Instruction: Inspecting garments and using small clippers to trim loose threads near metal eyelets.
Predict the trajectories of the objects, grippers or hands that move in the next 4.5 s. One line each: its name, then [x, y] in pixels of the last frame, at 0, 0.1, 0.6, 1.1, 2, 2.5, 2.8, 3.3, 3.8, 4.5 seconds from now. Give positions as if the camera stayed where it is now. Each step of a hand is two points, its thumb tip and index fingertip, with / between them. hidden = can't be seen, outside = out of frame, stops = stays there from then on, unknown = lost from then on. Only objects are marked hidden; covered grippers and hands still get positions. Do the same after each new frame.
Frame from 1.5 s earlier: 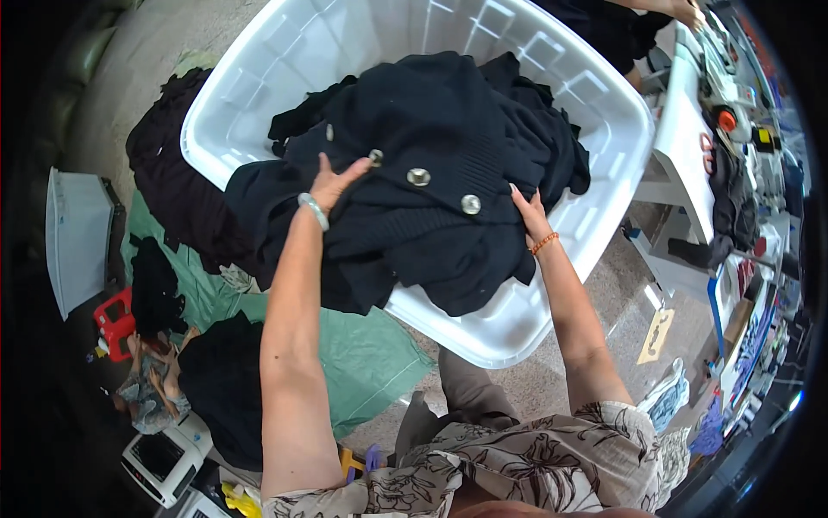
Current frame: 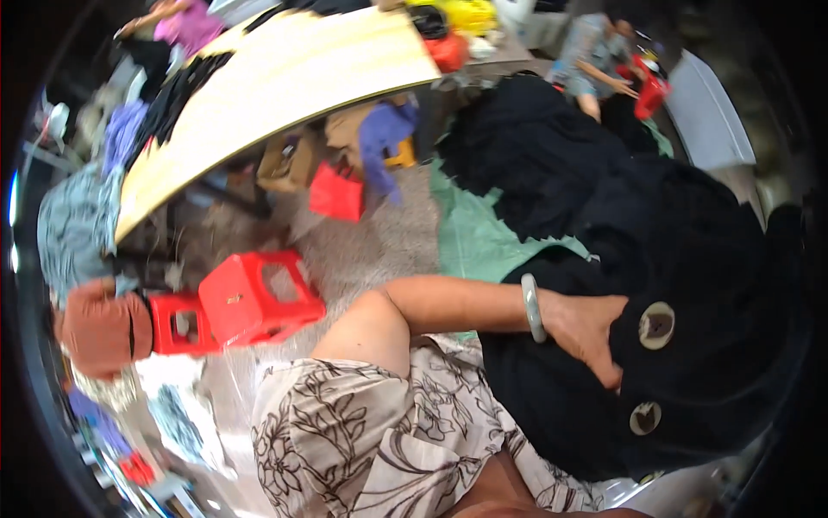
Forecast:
small thread clippers: [241, 299] [241, 299] [241, 299] [241, 299] [241, 299] [241, 299] [253, 308] [193, 177] [241, 85] [193, 70]
bundle of black garments: [653, 317] [616, 241] [378, 48] [309, 23] [268, 82] [371, 61] [398, 53] [273, 77] [210, 45] [210, 45]
black buttoned cardigan: [666, 304] [647, 234] [427, 23] [330, 5] [278, 77] [283, 68] stops
left hand: [602, 402]/[649, 367] [591, 331]/[630, 300] [317, 38]/[326, 26] [289, 2]/outside [244, 127]/[233, 125] [261, 320]/[264, 341] [286, 320]/[284, 326] [214, 206]/[214, 206] [268, 106]/[268, 102] [218, 104]/[217, 92]
right hand: [536, 206]/[535, 203] [510, 187]/[510, 184] [411, 130]/[417, 130] [326, 125]/[333, 123] [359, 58]/[375, 51] [405, 47]/[406, 44] [425, 38]/[425, 35] [320, 47]/[332, 40] [267, 112]/[261, 97] [228, 87]/[222, 94]

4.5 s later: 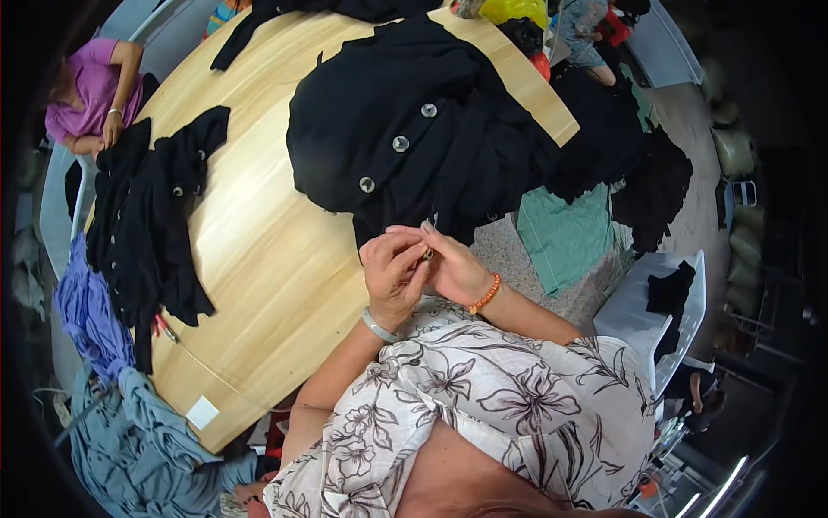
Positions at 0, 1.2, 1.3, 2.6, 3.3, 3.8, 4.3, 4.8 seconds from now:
small thread clippers: [428, 253] [447, 67] [451, 65] hidden hidden hidden [545, 156] [540, 185]
black buttoned cardigan: [388, 123] [375, 98] [379, 96] outside [393, 36] [386, 63] [300, 136] [300, 136]
black buttoned cardigan: hidden hidden hidden hidden hidden hidden [411, 130] [429, 138]
left hand: [428, 261]/[424, 246] [378, 151]/[353, 127] [375, 143]/[353, 119] unknown
right hand: [430, 223]/[396, 232] [426, 82]/[426, 76] [431, 65]/[429, 58] unknown

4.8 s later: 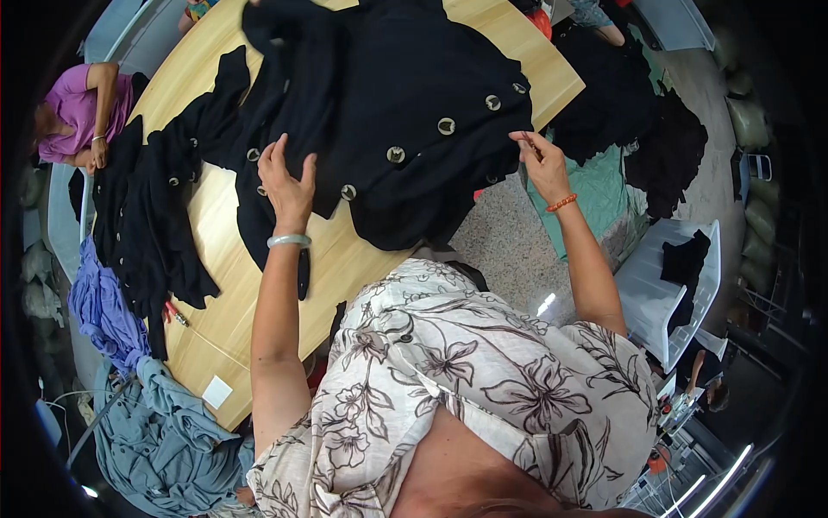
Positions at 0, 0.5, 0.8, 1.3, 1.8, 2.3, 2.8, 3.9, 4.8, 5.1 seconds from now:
small thread clippers: [533, 148] [468, 172] [470, 180] [454, 189] [404, 176] [395, 176] [411, 174] [423, 159] [379, 174] [392, 171]
black buttoned cardigan: [414, 104] [401, 103] [402, 107] [401, 113] [405, 113] [406, 112] [406, 112] [381, 120] stops
left hand: [309, 155]/[290, 137] [412, 165]/[391, 143] [401, 161]/[394, 151] [384, 166]/[382, 166] [381, 168]/[381, 165] [382, 171]/[381, 168] [354, 203]/[354, 202] [345, 210]/[343, 204] [342, 211]/[341, 209] [359, 205]/[336, 193]
right hand: [520, 145]/[513, 139] [458, 172]/[457, 162] [461, 179]/[460, 170] [442, 195]/[444, 178] [408, 187]/[421, 179] [400, 187]/[411, 180] [412, 182]/[422, 178] [409, 165]/[412, 169] [366, 185]/[364, 204] [380, 175]/[372, 182]

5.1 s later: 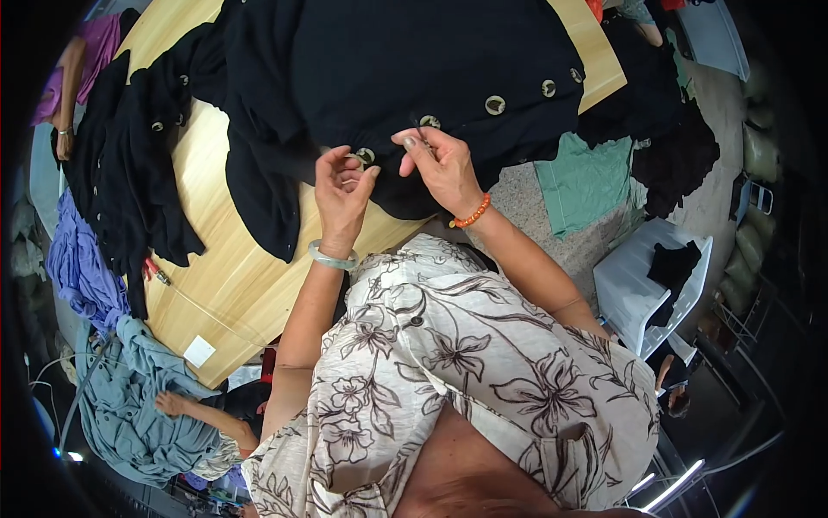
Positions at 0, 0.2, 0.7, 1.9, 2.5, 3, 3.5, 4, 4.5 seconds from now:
small thread clippers: [422, 136] [432, 149] [395, 161] [398, 125] [401, 143] [408, 153] [391, 136] [390, 136] [388, 145]
black buttoned cardigan: [420, 71] [420, 72] [422, 64] [427, 54] [421, 62] [425, 66] [423, 66] [422, 66] [430, 65]
left hand: [376, 167]/[348, 149] [382, 156]/[360, 147] [372, 160]/[349, 153] [356, 141]/[352, 129] [332, 161]/[350, 165] [344, 169]/[351, 151] [351, 171]/[355, 156] [376, 160]/[366, 144] [372, 158]/[367, 157]
right hand: [408, 139]/[396, 144] [413, 148]/[403, 149] [384, 159]/[383, 127] [379, 133]/[379, 130] [384, 150]/[379, 139] [387, 156]/[380, 147] [368, 147]/[375, 150] stops

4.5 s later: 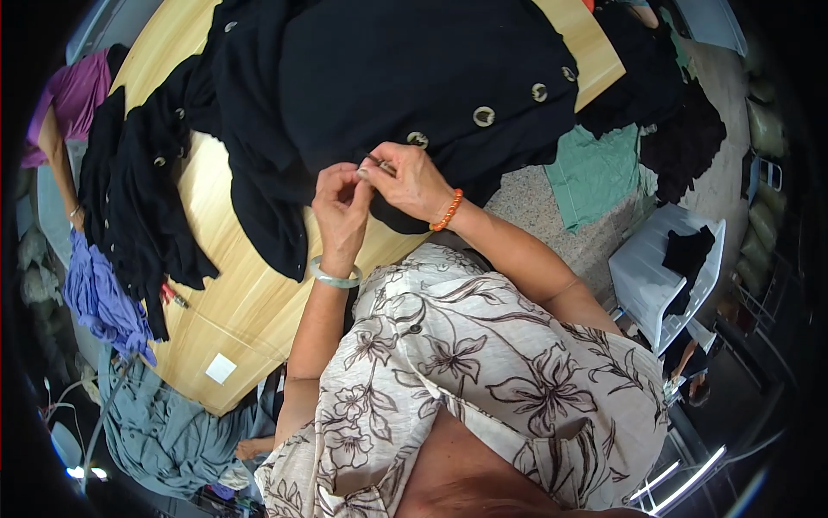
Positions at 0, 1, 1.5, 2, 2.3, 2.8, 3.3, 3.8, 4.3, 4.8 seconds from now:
small thread clippers: [382, 164] [373, 186] [374, 186] [400, 201] [489, 152] [525, 140] [501, 130] [502, 137] [498, 136] [495, 134]
black buttoned cardigan: [414, 80] [410, 92] [408, 96] [412, 89] [421, 85] [445, 76] [429, 89] [433, 89] stops
left hand: [367, 178]/[363, 178] [357, 184]/[354, 182] [355, 180]/[354, 180] [333, 224]/[332, 230] [386, 189]/[372, 178] [401, 186]/[394, 181] [387, 190]/[376, 174] [439, 167]/[428, 148] [432, 155]/[433, 145] [424, 161]/[425, 158]
right hand: [364, 168]/[372, 169] [381, 196]/[394, 185] [379, 195]/[390, 185] [399, 213]/[416, 194] [469, 151]/[462, 168] [501, 135]/[486, 146] [478, 130]/[480, 151] [481, 134]/[481, 151] [477, 130]/[478, 151] [476, 129]/[478, 151]

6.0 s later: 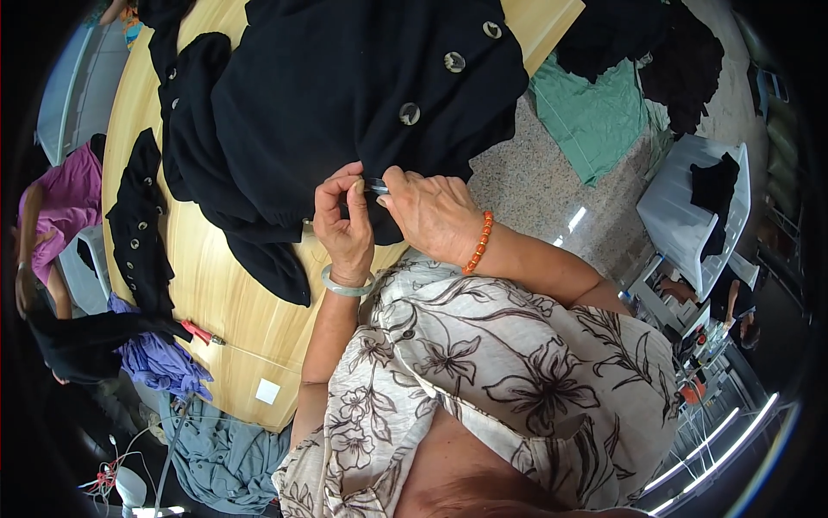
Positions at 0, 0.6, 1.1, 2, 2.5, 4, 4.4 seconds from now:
small thread clippers: [376, 188] [408, 184] [447, 95] [440, 122] [433, 127] [435, 118] [439, 125]
black buttoned cardigan: [352, 104] [352, 100] [359, 78] [354, 84] stops
left hand: [358, 182]/[354, 181] [364, 232]/[359, 238] [411, 131]/[391, 96] [390, 136]/[387, 122] [378, 134]/[384, 127] [399, 146]/[382, 123] [392, 145]/[384, 128]
right hand: [386, 200]/[402, 190] [407, 193]/[425, 181] [421, 97]/[431, 114] [415, 118]/[431, 132] [407, 126]/[427, 133] [409, 118]/[416, 136] [412, 124]/[417, 136]

